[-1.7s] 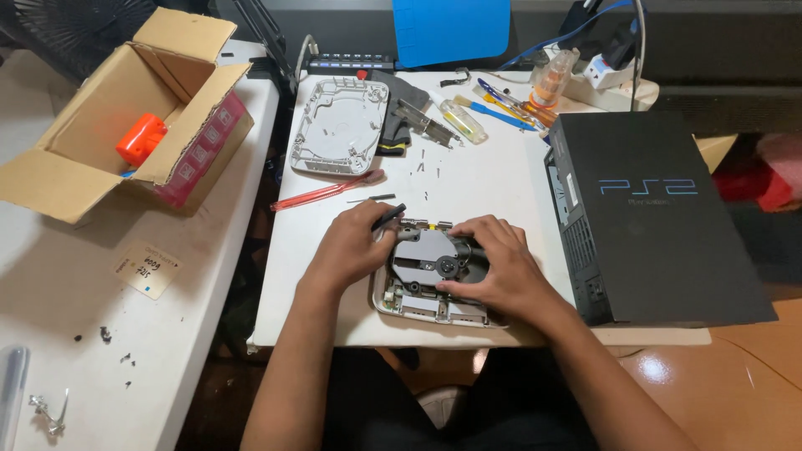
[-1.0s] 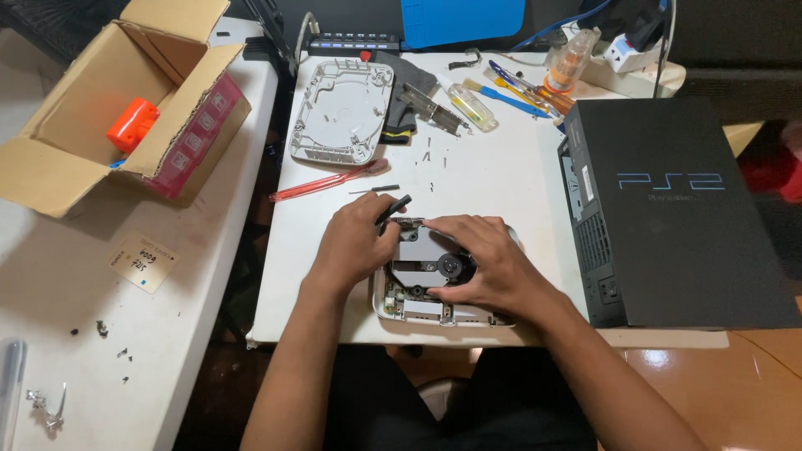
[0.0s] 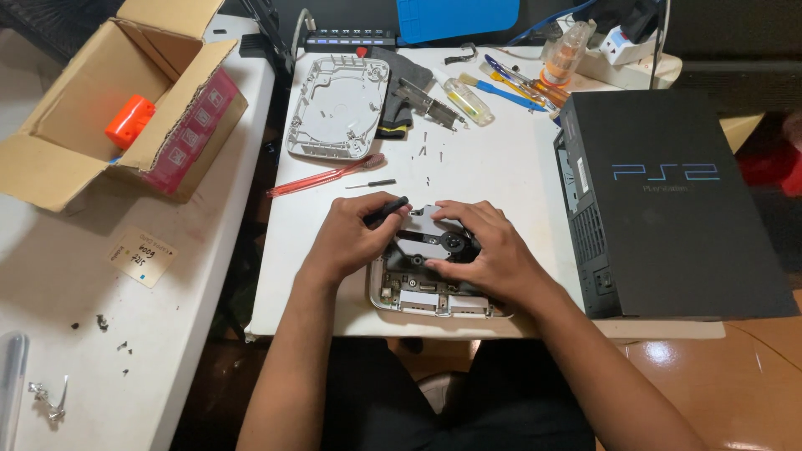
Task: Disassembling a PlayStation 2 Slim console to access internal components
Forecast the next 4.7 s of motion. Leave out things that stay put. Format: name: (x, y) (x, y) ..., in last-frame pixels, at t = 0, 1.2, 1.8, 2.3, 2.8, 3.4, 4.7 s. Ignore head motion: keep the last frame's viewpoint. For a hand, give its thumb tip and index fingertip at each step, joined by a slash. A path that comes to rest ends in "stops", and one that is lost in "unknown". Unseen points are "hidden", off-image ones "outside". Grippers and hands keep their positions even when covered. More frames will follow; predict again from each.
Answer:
optical disc drive assembly: (434, 239) (506, 215) (503, 214) (503, 213) (505, 215) (504, 218) (528, 205)
black screwdriver: (386, 210) (388, 203) (398, 204) (463, 210) (460, 208) (467, 209) (465, 177)
left hand: (401, 211)/(410, 211) (396, 206)/(401, 195) (413, 202)/(415, 191) (471, 216)/(469, 208) (479, 219)/(471, 219) (481, 221)/(475, 225) (502, 211)/(494, 174)
right hand: (430, 264)/(433, 216) (526, 191)/(525, 177) (525, 191)/(521, 184) (528, 194)/(519, 190) (492, 199)/(507, 197) (495, 198)/(507, 198) (543, 196)/(551, 182)

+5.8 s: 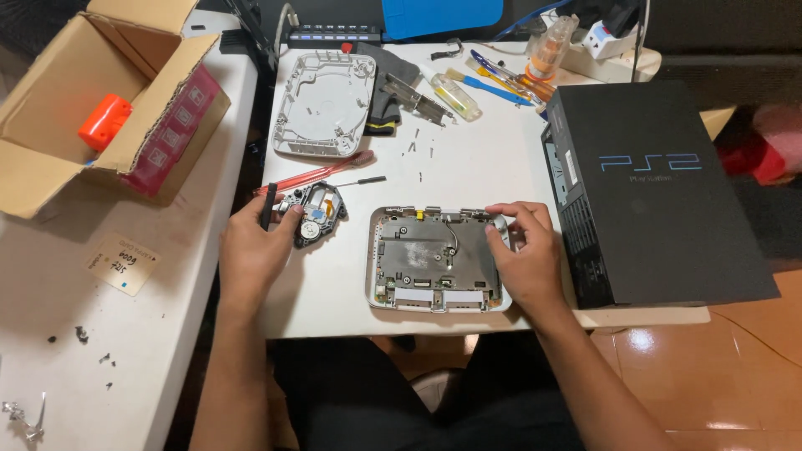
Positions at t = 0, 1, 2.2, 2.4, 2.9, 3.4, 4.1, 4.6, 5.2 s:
black screwdriver: (268, 207) (360, 240) (366, 242) (366, 242) (367, 246) (367, 245) (364, 241) (366, 243) (368, 248)
left hand: (298, 208)/(285, 199) (370, 240)/(371, 230) (365, 250)/(377, 233) (365, 251)/(376, 234) (376, 253)/(378, 241) (374, 248)/(373, 240) (375, 244)/(374, 237) (375, 247)/(376, 237) (375, 255)/(382, 236)
right hand: (488, 231)/(487, 211) (497, 231)/(492, 227) (495, 236)/(487, 222) (495, 236)/(486, 224) (493, 237)/(482, 231) (493, 237)/(481, 228) (495, 237)/(490, 234) (487, 240)/(496, 221) (489, 247)/(475, 231)

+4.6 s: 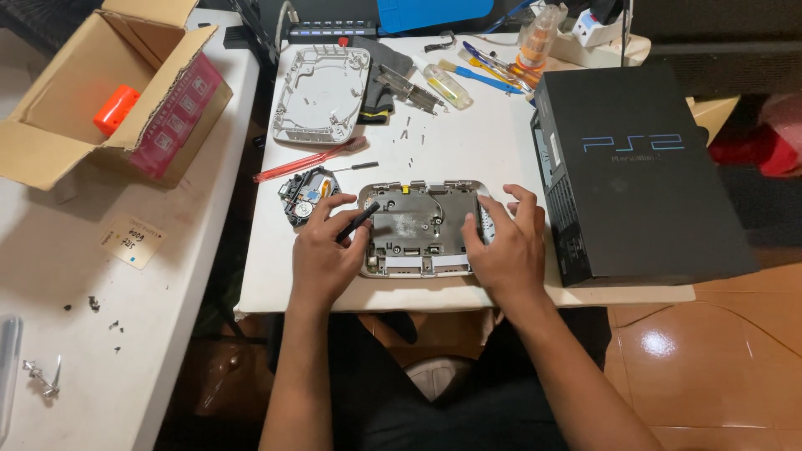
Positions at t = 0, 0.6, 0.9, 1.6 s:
right hand: (473, 219)/(482, 201) (475, 226)/(463, 211) (474, 221)/(483, 202) (468, 224)/(477, 206)

